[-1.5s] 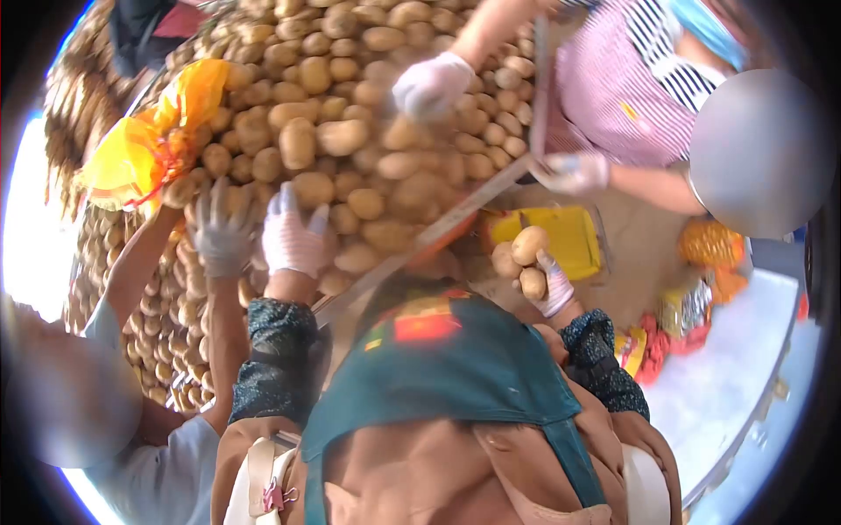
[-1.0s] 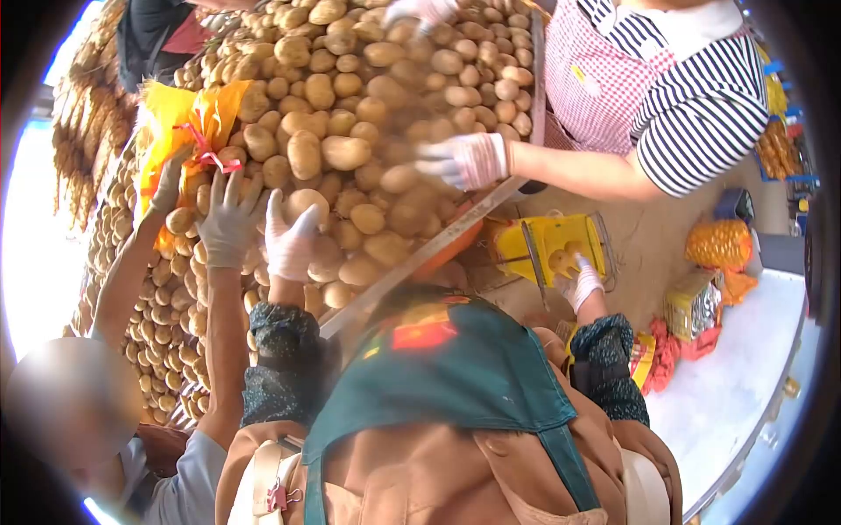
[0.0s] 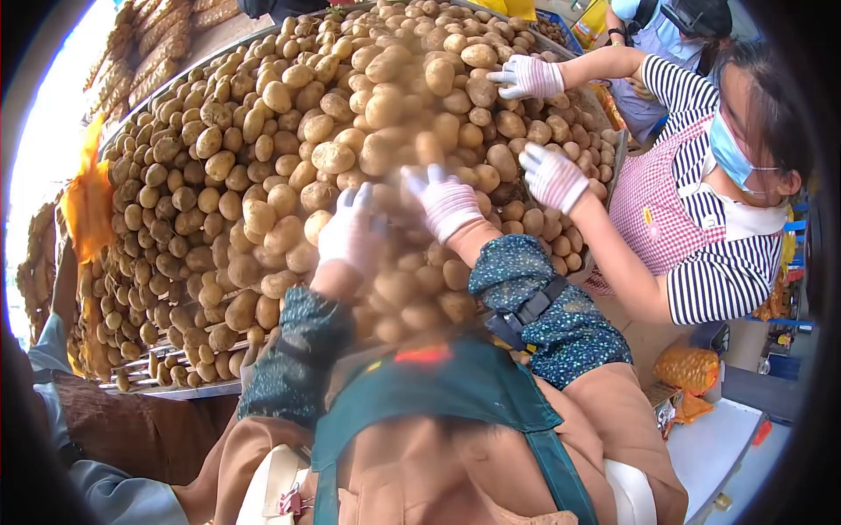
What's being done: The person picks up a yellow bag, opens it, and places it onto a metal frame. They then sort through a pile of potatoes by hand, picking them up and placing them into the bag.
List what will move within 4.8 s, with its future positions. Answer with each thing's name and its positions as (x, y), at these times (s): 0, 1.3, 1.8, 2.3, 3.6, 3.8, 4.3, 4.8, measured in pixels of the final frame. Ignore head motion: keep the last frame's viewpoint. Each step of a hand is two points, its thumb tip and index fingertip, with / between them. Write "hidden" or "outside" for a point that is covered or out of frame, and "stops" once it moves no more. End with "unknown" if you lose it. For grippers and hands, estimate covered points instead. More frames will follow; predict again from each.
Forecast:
pair of round potatoes: hidden (483, 289) (379, 251) (362, 228) (380, 244) (434, 264) (571, 339) hidden
oval potato: (414, 184) (572, 348) hidden hidden hidden hidden hidden hidden
pair of large and small potatoes: hidden hidden hidden hidden (509, 232) (545, 289) (570, 359) hidden
left hand: (385, 218)/(371, 188) (478, 271)/(496, 259) (368, 231)/(399, 226) (355, 204)/(390, 204) (365, 218)/(403, 225) (422, 240)/(444, 240) (587, 328)/(585, 327) (534, 310)/(529, 297)
right hand: (432, 205)/(409, 170) (574, 341)/(568, 339) (444, 154)/(453, 132) (433, 143)/(436, 116) (526, 234)/(496, 206) (557, 293)/(534, 259) (584, 354)/(574, 350) (569, 323)/(563, 313)

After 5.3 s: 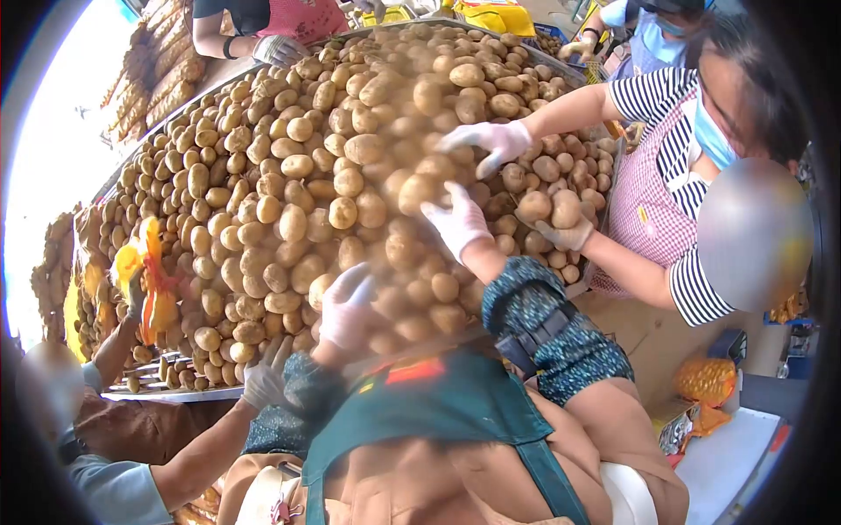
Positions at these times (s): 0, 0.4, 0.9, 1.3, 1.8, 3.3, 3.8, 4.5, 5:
round tan potato: (420, 194) (390, 208) (337, 266) (341, 267) (359, 229) hidden hidden hidden hidden
large oval potato: hidden hidden (397, 180) (406, 184) (405, 233) hidden hidden hidden hidden
rough blemished potato: hidden hidden hidden hidden hidden hidden hidden (407, 233) (451, 235)
left hand: (374, 279)/(372, 266) (340, 235)/(357, 227) (332, 245)/(347, 239) (337, 232)/(356, 233) (355, 231)/(384, 222) (538, 353)/(533, 341) (392, 323)/(385, 304) (369, 287)/(371, 258) (353, 239)/(386, 232)
right hand: (423, 213)/(442, 189) (378, 223)/(396, 188) (385, 196)/(402, 165) (408, 188)/(424, 169) (430, 239)/(407, 224) (575, 375)/(566, 375) (480, 300)/(482, 281) (400, 244)/(407, 212) (465, 234)/(457, 207)

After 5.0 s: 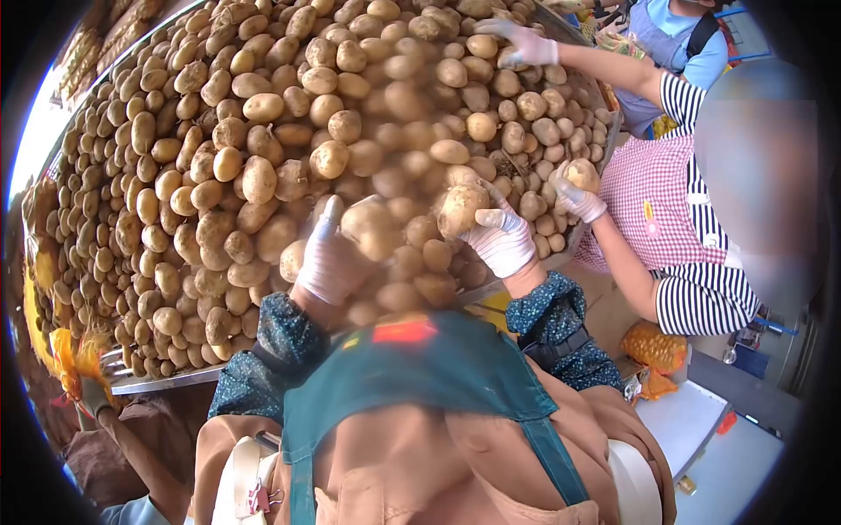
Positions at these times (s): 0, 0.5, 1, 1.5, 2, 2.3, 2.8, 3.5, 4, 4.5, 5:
large tan potato: (369, 230) (381, 238) (380, 260) (419, 275) (430, 279) (409, 277) (444, 281) (537, 356) (550, 353) hidden hidden
rough blemished potato: (463, 210) (504, 233) (499, 222) (494, 211) (526, 200) (544, 158) (540, 288) hidden hidden hidden hidden
left hand: (341, 207)/(381, 198) (355, 200)/(391, 201) (368, 220)/(393, 231) (408, 243)/(431, 249) (414, 244)/(446, 252) (407, 251)/(429, 250) (439, 242)/(464, 259) (557, 339)/(547, 347) (566, 338)/(560, 343) (514, 337)/(517, 317) (437, 319)/(420, 273)
right hand: (482, 213)/(471, 177) (519, 207)/(510, 206) (449, 220)/(468, 219) (497, 230)/(492, 215) (531, 211)/(518, 202) (559, 169)/(542, 164) (557, 276)/(543, 263) (494, 467)/(501, 465) (472, 455)/(477, 454) (535, 367)/(539, 355) (442, 307)/(432, 282)

